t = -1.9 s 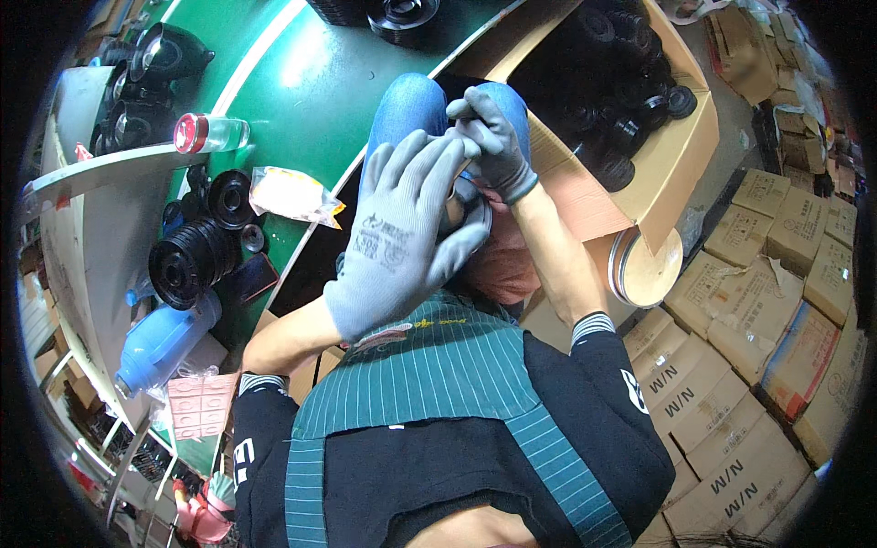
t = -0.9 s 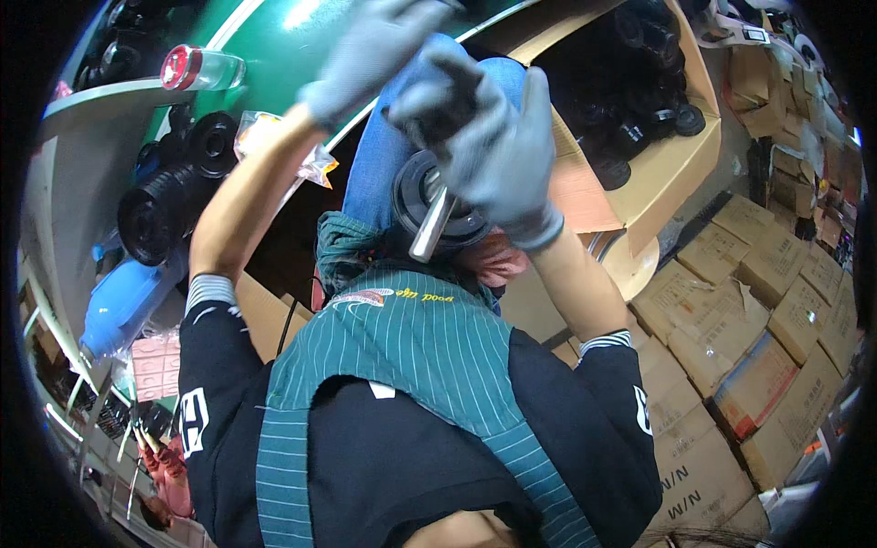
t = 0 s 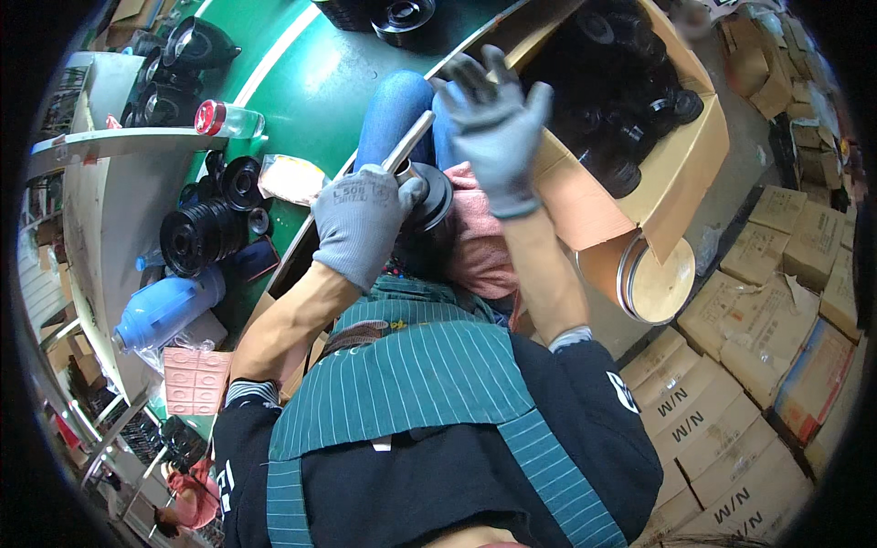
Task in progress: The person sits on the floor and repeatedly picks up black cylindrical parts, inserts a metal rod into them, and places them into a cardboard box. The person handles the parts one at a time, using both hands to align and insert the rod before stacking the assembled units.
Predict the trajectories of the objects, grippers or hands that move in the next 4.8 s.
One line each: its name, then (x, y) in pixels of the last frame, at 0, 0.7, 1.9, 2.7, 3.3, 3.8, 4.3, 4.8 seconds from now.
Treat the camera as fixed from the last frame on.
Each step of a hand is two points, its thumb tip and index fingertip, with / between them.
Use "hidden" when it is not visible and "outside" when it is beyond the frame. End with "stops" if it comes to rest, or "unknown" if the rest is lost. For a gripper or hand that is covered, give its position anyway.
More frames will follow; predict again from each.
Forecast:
metal T-handle socket wrench: (400, 153) (409, 174) (407, 173) (325, 102) (308, 98) stops
black thermos jug: (422, 219) (422, 219) (422, 219) (418, 205) (273, 47) outside outside outside
black thermos jug: (199, 45) (199, 45) (199, 45) (199, 45) (199, 45) (199, 45) (211, 30) (224, 33)
left hand: (433, 182)/(383, 186) (413, 185)/(379, 194) (478, 116)/(478, 128) (338, 119)/(312, 105) (273, 99)/(242, 81) outside (222, 41)/(211, 30) (222, 74)/(225, 53)
right hand: (541, 86)/(481, 60) (457, 95)/(466, 120) (394, 303)/(414, 291) (420, 259)/(437, 175) (414, 63)/(378, 79) (476, 118)/(433, 134) (471, 117)/(430, 132) (343, 79)/(323, 20)

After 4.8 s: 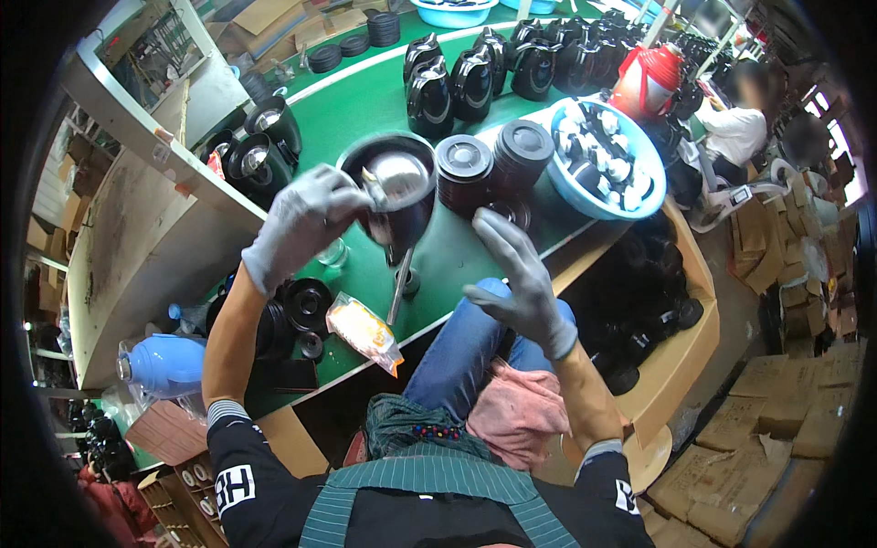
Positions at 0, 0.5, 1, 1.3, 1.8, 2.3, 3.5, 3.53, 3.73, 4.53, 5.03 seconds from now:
black thermos jug: (391, 192) (456, 325) (405, 311) (395, 305) (411, 300) (448, 331) (475, 350) (478, 352) (467, 359) stops
round black base cap: (510, 216) (510, 216) (510, 216) (507, 222) (519, 211) (515, 320) (554, 357) (554, 358) (551, 373) (566, 381) (564, 374)
left hand: (355, 218)/(369, 201) (377, 349)/(379, 304) (376, 316)/(372, 290) (386, 321)/(387, 298) (394, 325)/(396, 302) (408, 347)/(415, 321) (433, 331)/(440, 319) (436, 329)/(442, 318) (424, 332)/(436, 324) (404, 330)/(412, 311) (414, 342)/(431, 318)
right hand: (471, 291)/(479, 234) (498, 370)/(516, 347) (484, 327)/(478, 317) (511, 217)/(540, 225) (520, 215)/(535, 217) (512, 369)/(520, 328) (552, 360)/(555, 315) (555, 354)/(554, 315) (524, 391)/(558, 328) (515, 439)/(565, 342) (551, 391)/(552, 325)

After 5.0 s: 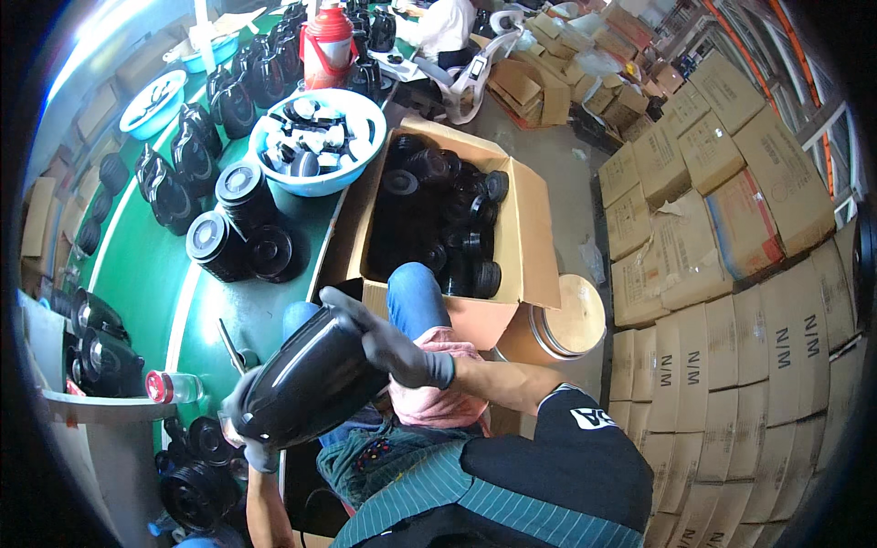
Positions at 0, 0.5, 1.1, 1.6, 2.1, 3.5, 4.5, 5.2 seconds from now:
metal T-handle socket wrench: (236, 355) (236, 355) (236, 355) (303, 337) (333, 373) hidden (337, 398) (315, 375)
black thermos jug: (310, 379) (304, 388) (370, 370) (371, 410) stops
round black base cap: (356, 329) (351, 348) (364, 347) (369, 408) stops
left hand: (267, 403)/(267, 375) (264, 398)/(267, 378) (313, 417)/(302, 388) (308, 369)/(304, 334) (345, 389)/(301, 351) (360, 391)/(329, 403) (339, 412)/(331, 404) (301, 335)/(326, 345)
right hand: (359, 350)/(326, 302) (370, 391)/(319, 296) (382, 370)/(344, 332) (380, 289)/(347, 278) (348, 318)/(342, 331) (285, 301)/(264, 332) (320, 355)/(340, 355) (410, 422)/(418, 398)

